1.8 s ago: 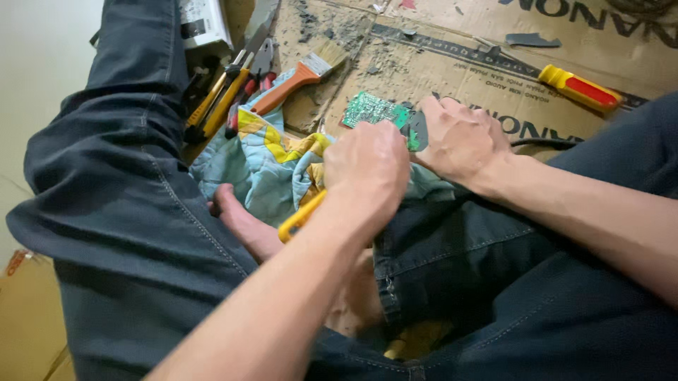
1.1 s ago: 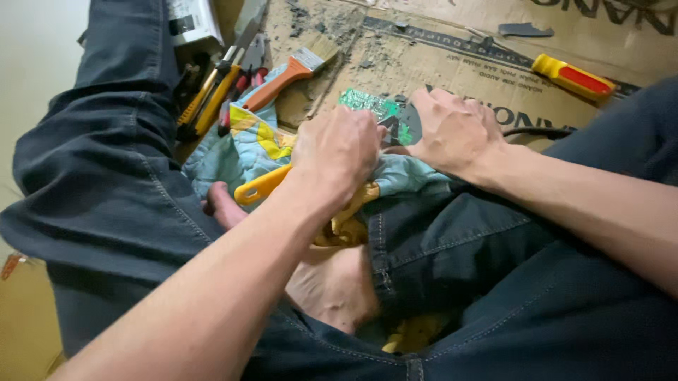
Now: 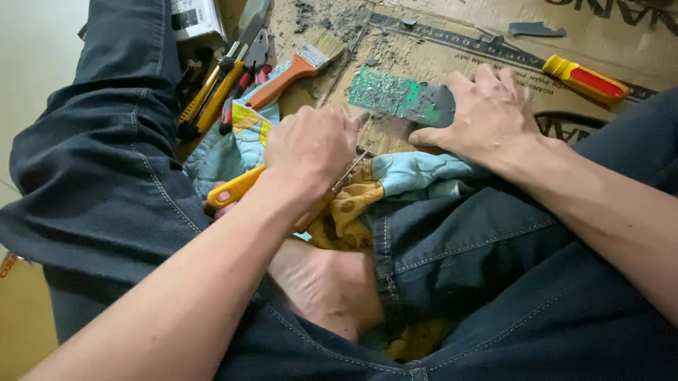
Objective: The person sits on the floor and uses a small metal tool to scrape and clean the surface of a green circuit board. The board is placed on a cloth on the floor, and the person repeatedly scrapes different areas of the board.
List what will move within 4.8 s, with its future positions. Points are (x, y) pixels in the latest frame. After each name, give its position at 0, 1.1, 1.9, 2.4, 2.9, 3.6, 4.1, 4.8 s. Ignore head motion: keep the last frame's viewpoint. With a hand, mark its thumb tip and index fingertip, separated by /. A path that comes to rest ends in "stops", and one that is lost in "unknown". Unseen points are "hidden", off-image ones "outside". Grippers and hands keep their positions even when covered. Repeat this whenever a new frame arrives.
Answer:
green circuit board with gray coating: (400, 96) (422, 77) (465, 32) (449, 47) (446, 41) (395, 103) (393, 112) (389, 121)
yellow-handled knife: (249, 180) (287, 160) (287, 160) (287, 160) (287, 160) (230, 180) (231, 178) (244, 194)
orange-handled paintbrush: (300, 67) (338, 12) (404, 96) (343, 103) (351, 39) (303, 74) stops
left hand: (355, 116)/(337, 142) (317, 62)/(316, 51) (387, 90)/(386, 108) (321, 99)/(317, 110) (341, 43)/(329, 51) (325, 147)/(313, 136) (345, 119)/(314, 136) (341, 135)/(323, 156)
right hand: (410, 137)/(444, 94) (418, 124)/(475, 75) (444, 84)/(512, 50) (436, 101)/(496, 57) (434, 90)/(495, 58) (409, 147)/(434, 99) (392, 141)/(414, 100) (377, 143)/(406, 108)

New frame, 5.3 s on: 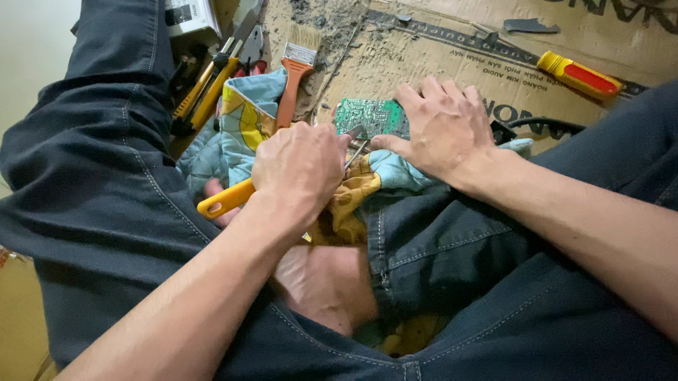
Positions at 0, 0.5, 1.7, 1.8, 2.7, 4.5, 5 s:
green circuit board with gray coating: (383, 117) (381, 116) (381, 112) (383, 111) (382, 113) (387, 89) (404, 115)
yellow-handled knife: (240, 192) (235, 198) (250, 207) (262, 212) (255, 210) hidden (210, 62)
left hand: (345, 136)/(325, 154) (350, 138)/(327, 153) (350, 138)/(338, 161) (357, 143)/(343, 164) (353, 135)/(339, 157) outside (356, 83)/(354, 91)
right hand: (371, 141)/(404, 107) (373, 143)/(407, 106) (373, 138)/(409, 104) (375, 138)/(410, 106) (377, 140)/(412, 104) (445, 135)/(449, 73) (428, 147)/(448, 106)

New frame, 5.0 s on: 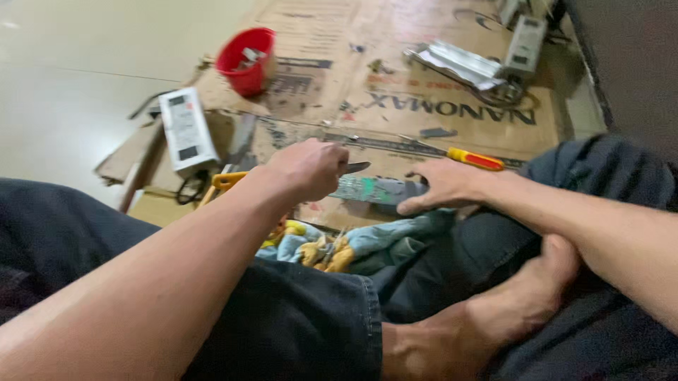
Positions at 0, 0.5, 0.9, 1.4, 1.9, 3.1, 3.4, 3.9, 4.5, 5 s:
green circuit board with gray coating: (375, 189) (380, 195) (375, 194) (371, 199) (375, 203) (366, 194) (366, 198) (366, 195) (358, 198) (358, 198)
yellow-handled knife: (242, 178) (259, 207) (263, 214) (262, 220) (270, 219) (272, 227) (267, 238) (256, 239) (261, 257) (258, 243)
left hand: (336, 174)/(336, 179) (347, 193)/(337, 201) (352, 194)/(343, 205) (362, 199)/(339, 219) (360, 212)/(341, 229) (360, 196)/(348, 215) (354, 205)/(342, 218) (342, 186)/(332, 201) (342, 207)/(336, 218) (340, 210)/(333, 220)
right hand: (396, 210)/(406, 178) (397, 216)/(392, 180) (383, 215)/(387, 180) (373, 219)/(380, 180) (382, 224)/(383, 194) (384, 214)/(387, 183) (381, 216)/(382, 182) (381, 221)/(377, 180) (374, 218)/(375, 183) (371, 215)/(367, 187)

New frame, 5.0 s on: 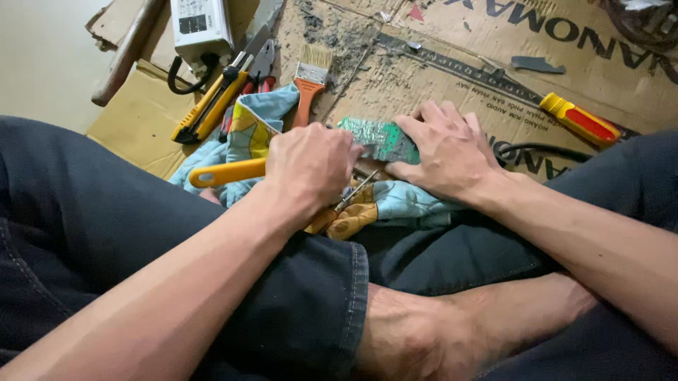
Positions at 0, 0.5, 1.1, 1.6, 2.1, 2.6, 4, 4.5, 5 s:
left hand: (355, 150)/(343, 160) (347, 155)/(333, 166) (346, 143)/(328, 157) (351, 147)/(334, 162) (360, 139)/(332, 166) (360, 144)/(329, 166) (367, 143)/(337, 158) (374, 147)/(344, 170) (367, 144)/(340, 161)

